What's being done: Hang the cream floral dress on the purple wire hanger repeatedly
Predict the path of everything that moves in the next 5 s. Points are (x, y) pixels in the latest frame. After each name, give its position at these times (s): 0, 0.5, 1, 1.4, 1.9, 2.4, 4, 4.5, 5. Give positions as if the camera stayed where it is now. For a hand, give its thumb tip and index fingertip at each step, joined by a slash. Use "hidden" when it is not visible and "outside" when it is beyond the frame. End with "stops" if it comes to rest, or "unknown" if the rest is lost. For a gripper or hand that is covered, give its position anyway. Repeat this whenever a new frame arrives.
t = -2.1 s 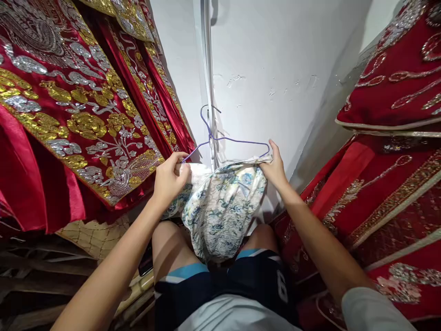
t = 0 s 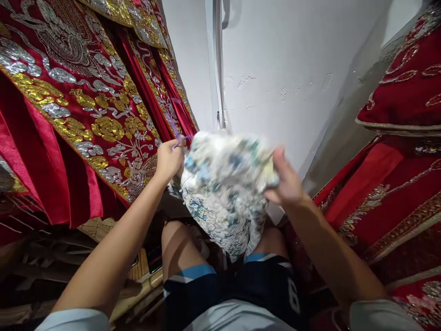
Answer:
cream floral dress: (226, 188) (166, 255) (227, 201) (225, 206) (211, 200) (220, 192) (229, 195) (242, 217) (227, 235)
purple wire hanger: (179, 140) (168, 201) (227, 141) (223, 149) stops
left hand: (183, 139)/(182, 155) (197, 155)/(211, 172) (185, 194)/(194, 194) (200, 224)/(199, 220) (210, 231)/(212, 227) (222, 230)/(218, 223) (185, 198)/(186, 196) (230, 202)/(232, 202) (227, 220)/(232, 226)
right hand: (274, 150)/(233, 156) (245, 182)/(245, 192) (294, 151)/(286, 154) (280, 192)/(280, 191) (224, 211)/(229, 221) (227, 226)/(227, 233) (234, 207)/(234, 214) (243, 205)/(239, 212) (231, 214)/(229, 212)

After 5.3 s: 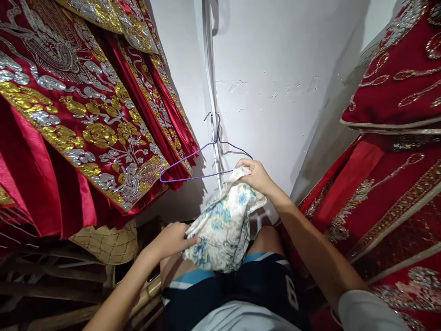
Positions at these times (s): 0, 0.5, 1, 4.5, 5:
cream floral dress: (222, 225) (213, 215) (221, 208) (161, 236) (208, 212)
purple wire hanger: (212, 154) (212, 154) (224, 147) hidden hidden
left hand: (203, 239)/(189, 244) (183, 190)/(178, 197) (192, 167)/(196, 159) unknown
right hand: (236, 181)/(233, 173) (243, 173)/(247, 177) (258, 164)/(263, 147) (211, 217)/(207, 224) (234, 214)/(231, 227)

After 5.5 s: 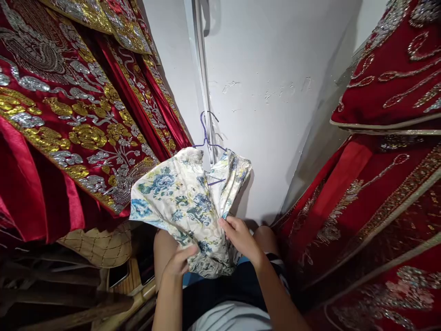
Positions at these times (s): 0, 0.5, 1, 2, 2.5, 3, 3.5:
cream floral dress: (196, 207) (206, 207) (211, 198) (203, 199) (210, 201) (222, 205) (229, 240)
right hand: (220, 220)/(229, 233) (222, 221)/(221, 234) (217, 201)/(214, 208) (215, 167)/(211, 175) (213, 179)/(212, 188) (222, 209)/(222, 220) (234, 199)/(219, 209)

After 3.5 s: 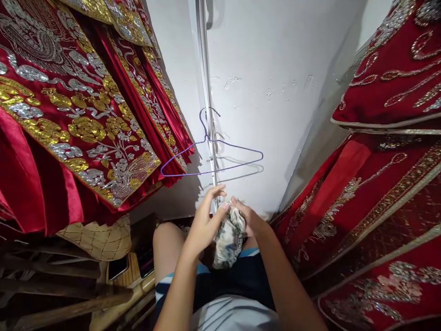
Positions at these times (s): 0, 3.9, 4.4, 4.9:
cream floral dress: (227, 234) (215, 196) (214, 198) (212, 199)
purple wire hanger: (209, 154) (208, 143) stops
right hand: (233, 195)/(218, 205) (272, 164)/(267, 169) unknown

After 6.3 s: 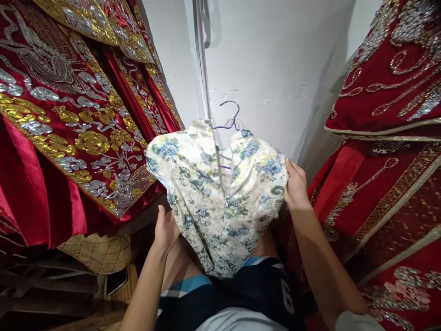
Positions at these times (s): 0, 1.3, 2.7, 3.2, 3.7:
cream floral dress: (217, 200) (204, 199) (214, 200) (221, 201) (227, 219)
purple wire hanger: (229, 136) (212, 161) stops
left hand: (165, 201)/(183, 200) (212, 237)/(199, 228) (149, 178)/(149, 189) (157, 182)/(160, 177) (193, 203)/(196, 205)
right hand: (284, 158)/(279, 161) (219, 228)/(218, 239) (219, 209)/(221, 221) (220, 218)/(219, 232) (241, 214)/(245, 226)

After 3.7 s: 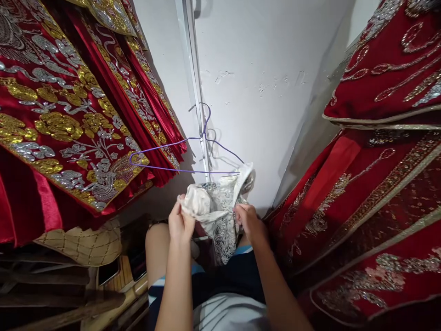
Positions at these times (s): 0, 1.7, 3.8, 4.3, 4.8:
cream floral dress: (219, 211) (206, 215) (177, 252) (186, 217) (189, 202)
purple wire hanger: (196, 152) (217, 151) hidden hidden (201, 149)
left hand: (184, 195)/(187, 197) (174, 172)/(174, 177) unknown
right hand: (233, 206)/(237, 217) (236, 180)/(238, 183) (279, 329)/(202, 244) (270, 263)/(220, 240) (219, 216)/(222, 227)

